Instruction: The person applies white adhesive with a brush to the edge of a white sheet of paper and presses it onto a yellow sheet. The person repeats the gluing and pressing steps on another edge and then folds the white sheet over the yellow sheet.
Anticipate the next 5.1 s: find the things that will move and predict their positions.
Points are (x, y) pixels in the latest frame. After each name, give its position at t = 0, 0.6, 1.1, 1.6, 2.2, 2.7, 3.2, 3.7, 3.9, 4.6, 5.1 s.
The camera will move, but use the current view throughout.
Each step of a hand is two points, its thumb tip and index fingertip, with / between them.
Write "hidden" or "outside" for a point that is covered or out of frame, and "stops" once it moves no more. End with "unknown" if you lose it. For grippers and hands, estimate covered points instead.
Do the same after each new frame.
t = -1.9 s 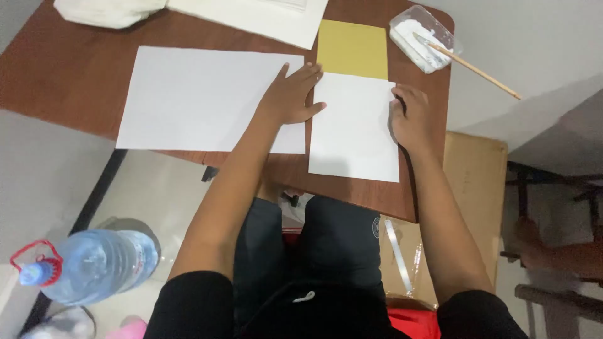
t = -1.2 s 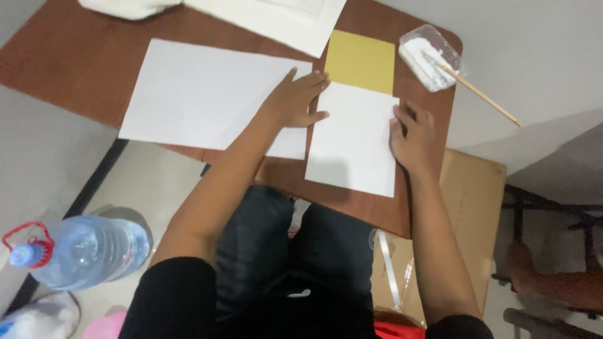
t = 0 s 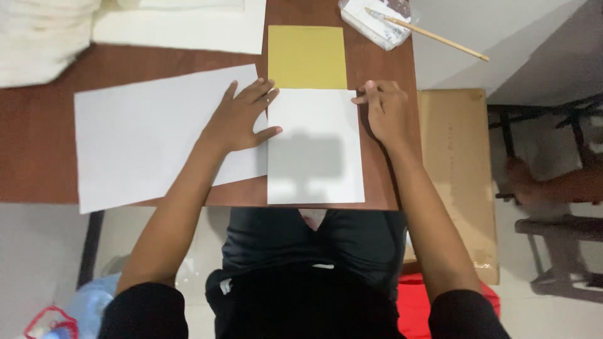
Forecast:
left hand: (280, 130)/(277, 92) (275, 123)/(276, 97) (269, 105)/(267, 95) (273, 108)/(268, 95) (272, 107)/(271, 93) (271, 106)/(269, 93) (273, 106)/(267, 94) (278, 113)/(269, 92) (290, 124)/(270, 90) (287, 122)/(297, 98) (288, 131)/(299, 99)
right hand: (372, 81)/(355, 99) (366, 80)/(355, 102) (344, 76)/(350, 94) (275, 183)/(256, 140) (288, 226)/(263, 179) (296, 233)/(272, 202) (275, 213)/(251, 168) (277, 254)/(251, 201) (338, 167)/(341, 141) (348, 166)/(356, 156) (342, 161)/(350, 154)

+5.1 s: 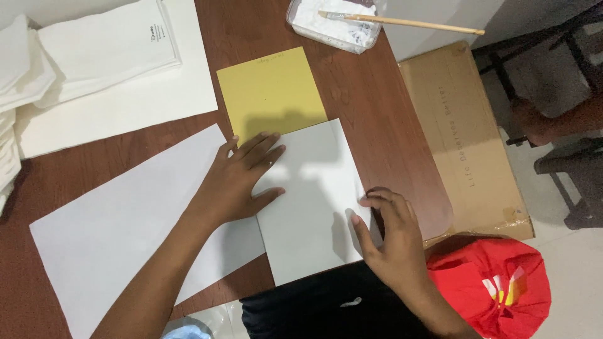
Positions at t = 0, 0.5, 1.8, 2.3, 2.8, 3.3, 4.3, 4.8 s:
wooden-handled glue brush: (403, 23) (403, 23) (417, 21) (428, 26) (432, 30) (426, 33) (437, 32) (432, 35)
folded white paper sheet: (312, 200) (308, 203) (301, 209) stops
right hand: (355, 218)/(361, 203) (361, 206)/(363, 201) (416, 19)/(414, 23) (436, 22)/(425, 27) (447, 24)/(433, 29) (433, 21)/(420, 32) (462, 28)/(444, 31) (446, 20)/(439, 33)

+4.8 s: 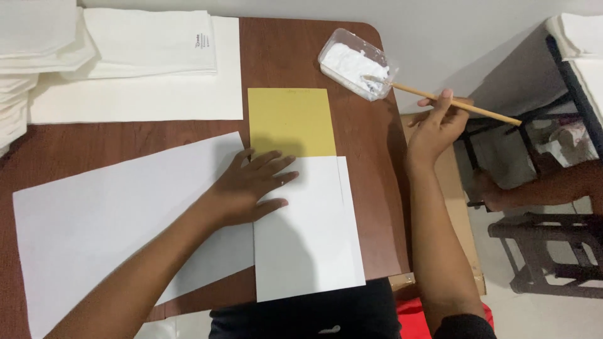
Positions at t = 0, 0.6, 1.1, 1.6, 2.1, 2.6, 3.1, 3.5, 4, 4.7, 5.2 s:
wooden-handled glue brush: (441, 100) (443, 103) (431, 103) (446, 103) (476, 148) (400, 219) (401, 223) (402, 221) (407, 228) (404, 219) (417, 222)
left hand: (286, 202)/(293, 177) (285, 203)/(293, 179) (289, 212)/(293, 179) (288, 216)/(294, 178) (292, 220)/(297, 175) (290, 221)/(300, 178) (292, 220)/(300, 177) (293, 220)/(301, 176) (292, 220)/(301, 176) (292, 220)/(301, 177) (292, 217)/(306, 178)
right hand: (451, 92)/(443, 100) (451, 98)/(438, 99) (425, 98)/(418, 100) (446, 95)/(432, 97) (483, 137)/(466, 142) (388, 206)/(380, 199) (385, 207)/(376, 206) (392, 206)/(379, 209) (397, 214)/(382, 217) (398, 204)/(380, 211) (409, 206)/(390, 215)

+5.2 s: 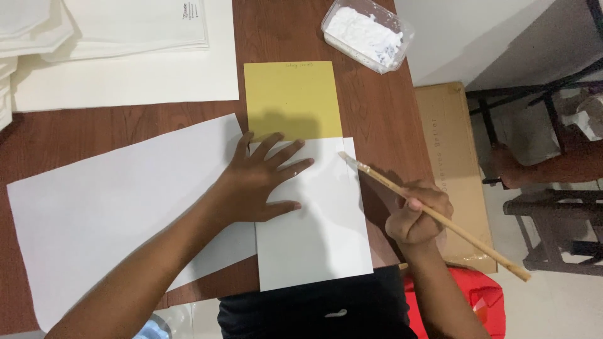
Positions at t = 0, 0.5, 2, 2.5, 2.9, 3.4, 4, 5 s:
wooden-handled glue brush: (430, 212) (442, 201) (424, 120) (416, 193) (446, 198) (419, 129) (428, 206) (454, 189)
left hand: (294, 205)/(308, 163) (297, 206)/(311, 166) (297, 207)/(309, 168) (296, 207)/(308, 166) (298, 206)/(307, 168) (297, 206)/(309, 167) (299, 218)/(307, 168) (301, 218)/(309, 168)
right hand: (421, 195)/(400, 203) (420, 183)/(404, 183) (408, 118)/(397, 135) (395, 177)/(390, 197) (419, 186)/(409, 204) (397, 128)/(390, 149) (399, 192)/(396, 205) (428, 178)/(412, 188)

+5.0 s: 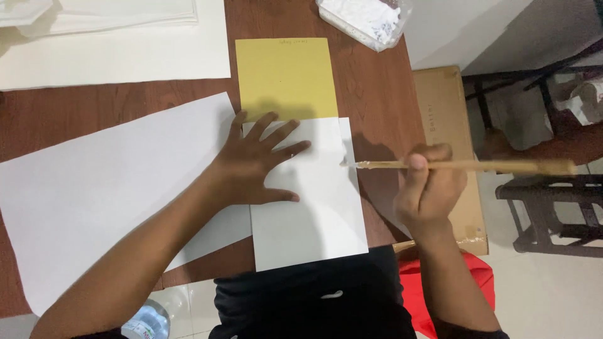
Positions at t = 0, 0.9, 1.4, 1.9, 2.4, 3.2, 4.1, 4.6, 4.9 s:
wooden-handled glue brush: (450, 166) (516, 102) (451, 28) (449, 32) (490, 46) (468, 222) (457, 251) (450, 209) (428, 273)
left hand: (295, 200)/(303, 149) (296, 199)/(305, 143) (295, 202)/(304, 148) (294, 202)/(305, 148) (296, 201)/(303, 151) (297, 217)/(305, 150) (301, 219)/(309, 150) stops
right hand: (424, 154)/(408, 166) (528, 97)/(501, 103) (442, 14)/(428, 32) (443, 20)/(431, 34) (500, 31)/(473, 42) (489, 217)/(474, 223) (454, 245)/(429, 254) (439, 200)/(427, 198) (414, 270)/(412, 263)

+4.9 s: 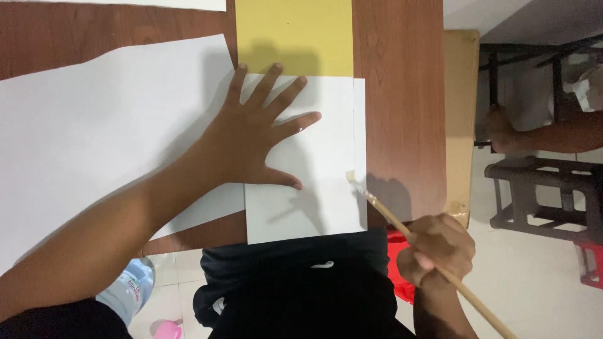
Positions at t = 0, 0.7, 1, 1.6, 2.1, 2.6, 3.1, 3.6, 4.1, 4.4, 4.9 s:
wooden-handled glue brush: (435, 264) (474, 168) (449, 127) (436, 263) (469, 282) (467, 271) (456, 143) (426, 258) (416, 307) (423, 300) (432, 269)
right hand: (423, 261)/(416, 249) (461, 164)/(439, 177) (425, 129)/(410, 146) (432, 261)/(418, 251) (475, 288)/(443, 273) (436, 253)/(423, 252) (436, 143)/(420, 160) (430, 257)/(428, 246) (406, 285)/(415, 313) (426, 311)/(410, 288) (428, 269)/(413, 251)

